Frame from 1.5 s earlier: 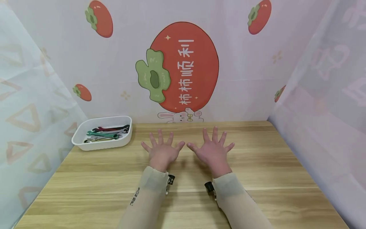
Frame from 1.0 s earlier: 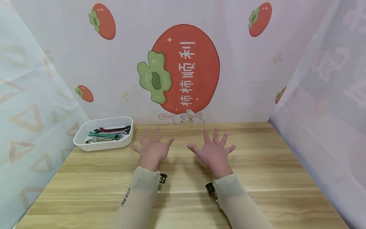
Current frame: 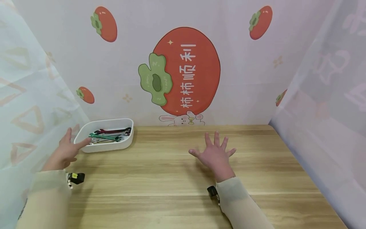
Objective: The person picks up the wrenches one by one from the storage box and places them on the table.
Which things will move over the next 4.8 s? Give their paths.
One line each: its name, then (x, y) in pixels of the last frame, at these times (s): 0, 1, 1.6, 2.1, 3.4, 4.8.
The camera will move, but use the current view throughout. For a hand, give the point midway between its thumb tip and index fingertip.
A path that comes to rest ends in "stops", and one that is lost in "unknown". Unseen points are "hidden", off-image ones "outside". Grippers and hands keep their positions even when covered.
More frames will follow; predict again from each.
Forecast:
white plastic storage box: (105, 135) (105, 136) (110, 137) (119, 138) (151, 144) (172, 149)
green wrench: (105, 137) (105, 137) (110, 138) (118, 139) (148, 145) (168, 149)
left hand: (77, 133) (81, 138) (85, 141) (95, 142) (127, 148) (144, 145)

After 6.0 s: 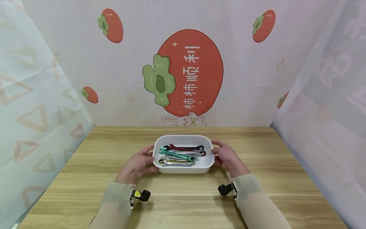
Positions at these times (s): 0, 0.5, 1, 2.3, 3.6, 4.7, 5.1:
white plastic storage box: (184, 155) (185, 158) (186, 160) stops
green wrench: (178, 155) (179, 159) (180, 161) stops
right hand: (211, 147) (213, 150) (215, 153) (212, 130) (182, 151) (181, 161) (181, 161)

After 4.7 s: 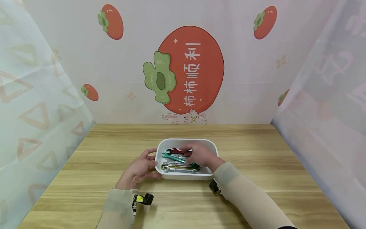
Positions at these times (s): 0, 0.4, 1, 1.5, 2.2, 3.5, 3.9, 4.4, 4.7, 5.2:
green wrench: (181, 160) (181, 160) (183, 157) (186, 151) (195, 136) (257, 156) (276, 164) (288, 166) stops
right hand: (182, 159) (182, 159) (184, 157) (187, 151) (195, 138) (256, 154) (275, 163) (290, 165) (292, 166) (287, 159)

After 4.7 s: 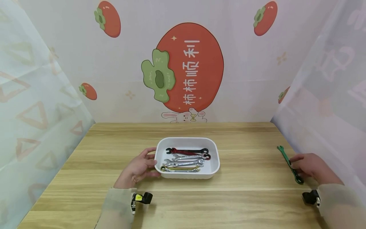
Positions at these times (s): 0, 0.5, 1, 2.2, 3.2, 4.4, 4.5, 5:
small silver wrench: (188, 163) (188, 163) (188, 163) (188, 163) (188, 163) (187, 159) (187, 158) (193, 146)
right hand: (293, 164) (288, 158) (278, 143) (183, 153) (185, 157) (188, 157) (188, 157) (190, 146)

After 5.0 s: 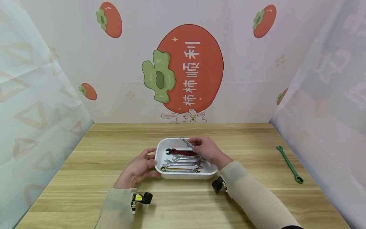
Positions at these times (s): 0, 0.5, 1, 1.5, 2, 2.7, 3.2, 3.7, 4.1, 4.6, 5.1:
small silver wrench: (193, 146) (204, 138) (218, 133) (220, 132) (225, 134) (238, 138) (261, 147) (278, 161) (281, 164) stops
right hand: (190, 146) (204, 132) (221, 130) (226, 132) (226, 132) (240, 135) (263, 144) (277, 158) (282, 161) (287, 158) (282, 146)

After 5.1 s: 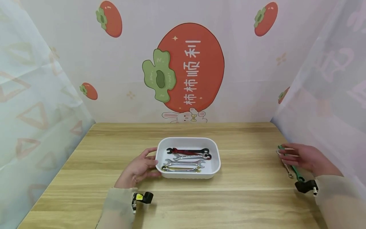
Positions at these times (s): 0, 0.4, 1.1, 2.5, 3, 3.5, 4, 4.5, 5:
right hand: (283, 146) (257, 133) (191, 146) (180, 145) (178, 152) (178, 162) stops

